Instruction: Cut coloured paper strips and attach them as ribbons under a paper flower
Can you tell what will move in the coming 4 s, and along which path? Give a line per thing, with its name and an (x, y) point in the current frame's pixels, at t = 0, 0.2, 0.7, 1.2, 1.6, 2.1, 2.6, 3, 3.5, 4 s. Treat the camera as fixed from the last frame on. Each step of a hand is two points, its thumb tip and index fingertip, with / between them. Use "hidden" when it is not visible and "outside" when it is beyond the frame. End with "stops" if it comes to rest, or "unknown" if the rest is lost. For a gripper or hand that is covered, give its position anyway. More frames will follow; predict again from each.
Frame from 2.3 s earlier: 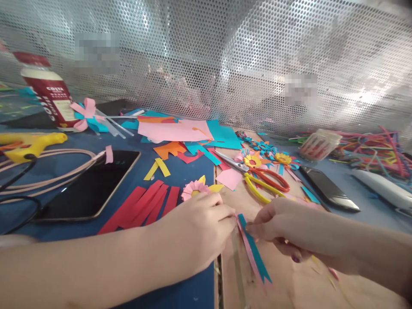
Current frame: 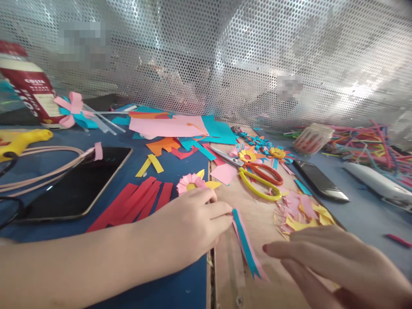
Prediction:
left hand: (223, 231)/(235, 229) (226, 230)/(234, 228) (223, 231)/(234, 234) (222, 231)/(233, 233) (221, 230)/(232, 233) (223, 226)/(234, 230) outside/(254, 298) (234, 297)/(241, 294) (238, 282)/(235, 291) (239, 300)/(246, 297)
right hand: (272, 256)/(282, 273) (281, 284)/(284, 291) (271, 261)/(293, 273) (267, 263)/(277, 277) (268, 268)/(276, 276) unknown

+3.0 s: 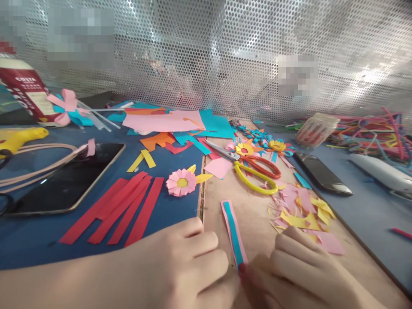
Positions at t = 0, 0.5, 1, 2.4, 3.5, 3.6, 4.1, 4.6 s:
teal paper strip with notched end: (234, 235) (237, 235) (241, 237) (242, 238) (242, 238) (242, 239) (244, 239) (245, 239)
pink paper strip with notched end: (238, 238) (240, 237) (244, 240) (245, 241) (245, 241) (245, 241) (248, 242) (249, 242)
left hand: (219, 292)/(226, 289) (223, 277)/(220, 287) (221, 296)/(231, 293) (222, 297)/(240, 290) (211, 296)/(230, 294) (211, 296)/(229, 295) (214, 295)/(229, 291) (220, 307)/(249, 298)
right hand: (266, 272)/(258, 283) (268, 273)/(257, 280) (271, 278)/(256, 283) (268, 263)/(258, 271) (271, 273)/(255, 279) (269, 272)/(254, 279) (268, 272)/(249, 279) (268, 270)/(248, 271)

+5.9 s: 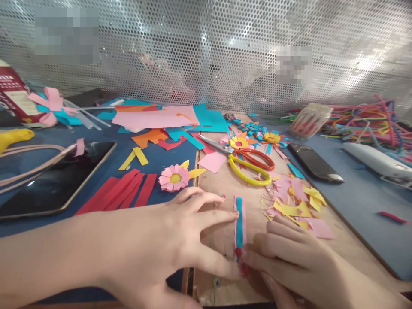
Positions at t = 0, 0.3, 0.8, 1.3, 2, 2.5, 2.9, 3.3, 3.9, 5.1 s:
left hand: outside/(240, 279) outside/(243, 282) outside/(242, 279) outside/(243, 280) outside/(245, 282) outside/(252, 286) outside/(243, 282) outside/(242, 284) outside/(241, 279) outside/(247, 280)
right hand: (260, 262)/(239, 264) (262, 257)/(238, 252) (267, 248)/(254, 261) (261, 258)/(242, 266) (257, 226)/(253, 236) (255, 213)/(254, 223) (256, 208)/(253, 221) (254, 226)/(252, 235) (268, 247)/(265, 260) (253, 221)/(243, 220)

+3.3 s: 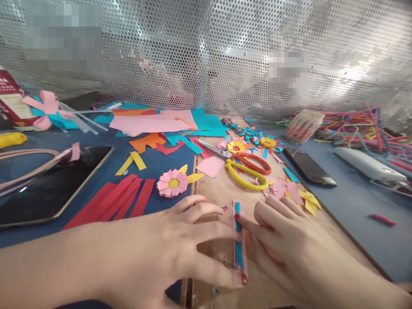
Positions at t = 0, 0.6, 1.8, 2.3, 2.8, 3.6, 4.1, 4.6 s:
left hand: outside/(242, 291) outside/(241, 286) outside/(247, 287) outside/(246, 285) (203, 308)/(250, 252) outside/(253, 227) outside/(250, 236) (223, 298)/(248, 230)
right hand: (252, 231)/(250, 240) (267, 252)/(264, 266) (252, 227)/(241, 225) (265, 223)/(270, 235) (271, 225)/(243, 209) (274, 224)/(254, 215) (279, 259)/(267, 263) (291, 264)/(273, 269)

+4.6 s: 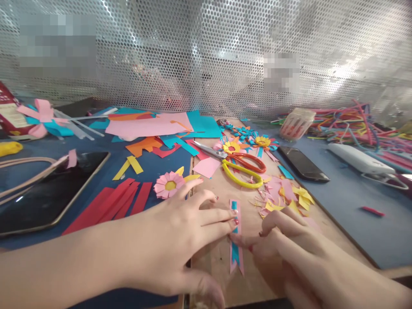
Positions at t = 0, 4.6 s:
left hand: (219, 293)/(242, 228) outside/(247, 279)

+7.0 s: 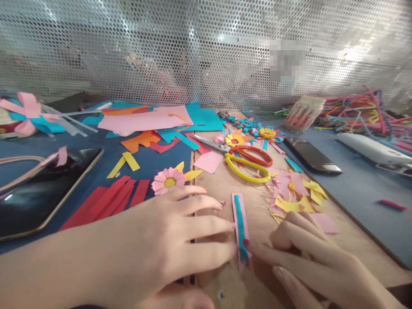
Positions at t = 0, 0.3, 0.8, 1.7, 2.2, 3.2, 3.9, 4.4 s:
teal paper strip with notched end: (241, 228) (242, 229) (244, 231) (191, 226) (170, 245) (165, 241) (164, 236) (164, 236)
pink paper strip with notched end: (243, 231) (245, 232) (247, 233) (194, 229) (168, 248) (164, 244) (168, 236) (168, 236)
pink paper flower with yellow leaves: (169, 182) (169, 182) (169, 182) (164, 186) (162, 185) (169, 191) (167, 192) (166, 195)
left hand: outside/(246, 257) (226, 302)/(250, 241) (226, 289)/(250, 246) (173, 172)/(165, 163) (170, 176)/(159, 177) (176, 181)/(168, 176) (176, 170)/(171, 175) (173, 173)/(168, 179)
right hand: (274, 262)/(247, 252) (278, 254)/(257, 255) (243, 211)/(234, 179) (181, 195)/(186, 164) (176, 248)/(164, 251) (166, 261)/(156, 251) unknown

